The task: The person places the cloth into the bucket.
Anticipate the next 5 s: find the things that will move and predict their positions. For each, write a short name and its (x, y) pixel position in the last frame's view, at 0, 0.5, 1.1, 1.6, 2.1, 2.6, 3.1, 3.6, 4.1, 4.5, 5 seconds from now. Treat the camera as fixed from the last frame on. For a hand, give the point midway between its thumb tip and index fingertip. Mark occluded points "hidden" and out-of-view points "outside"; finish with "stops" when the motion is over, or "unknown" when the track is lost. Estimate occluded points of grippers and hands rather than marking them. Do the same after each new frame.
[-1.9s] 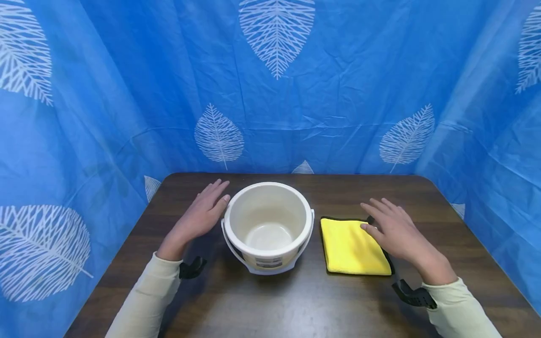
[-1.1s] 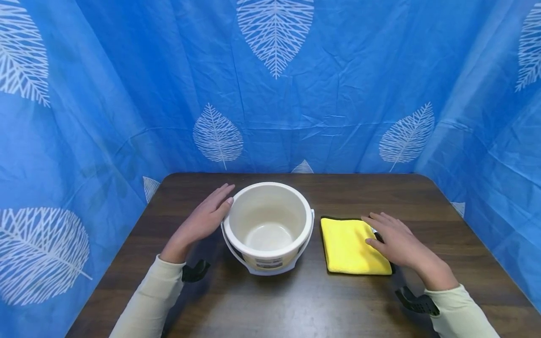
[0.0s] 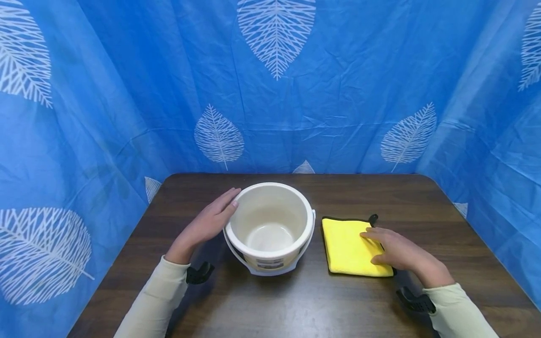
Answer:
yellow cloth with black trim: (356, 247) (356, 247) (355, 247) (354, 246) (351, 245) (348, 236) (349, 228) (349, 224) (352, 221) (352, 218) (349, 214)
right hand: (370, 251) (370, 252) (369, 253) (369, 249) (367, 245) (368, 235) (370, 228) (371, 224) (374, 221) (374, 218) (373, 215)

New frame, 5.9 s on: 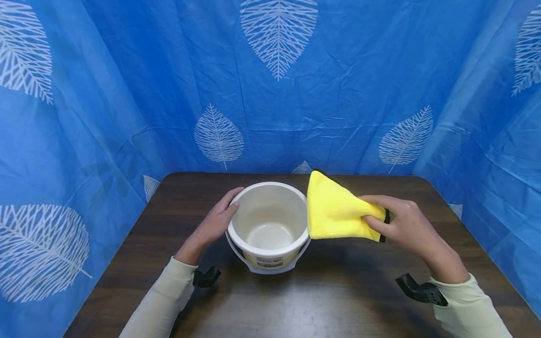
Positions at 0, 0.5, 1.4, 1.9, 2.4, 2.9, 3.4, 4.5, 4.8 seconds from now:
yellow cloth with black trim: (341, 209) (335, 207) (321, 203) (312, 203) (307, 205) (303, 207) (297, 209) (289, 214) (288, 214)
right hand: (365, 209) (357, 207) (343, 204) (334, 202) (329, 202) (324, 201) (319, 199) (304, 199) (302, 199)

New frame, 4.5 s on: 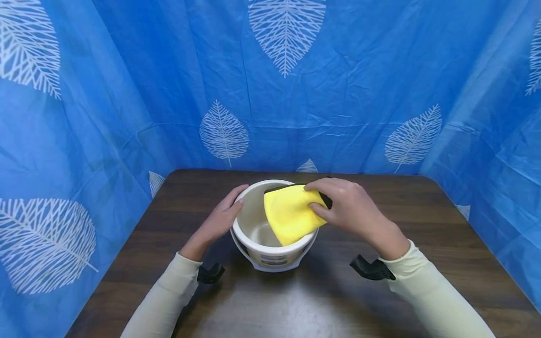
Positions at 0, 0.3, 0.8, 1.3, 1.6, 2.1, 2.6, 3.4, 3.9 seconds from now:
yellow cloth with black trim: (294, 213) (294, 213) (292, 216) (287, 220) (286, 222) (286, 225) stops
right hand: (310, 198) (307, 199) (302, 200) (293, 207) (290, 211) (287, 213) (285, 216) (283, 220) (289, 211)

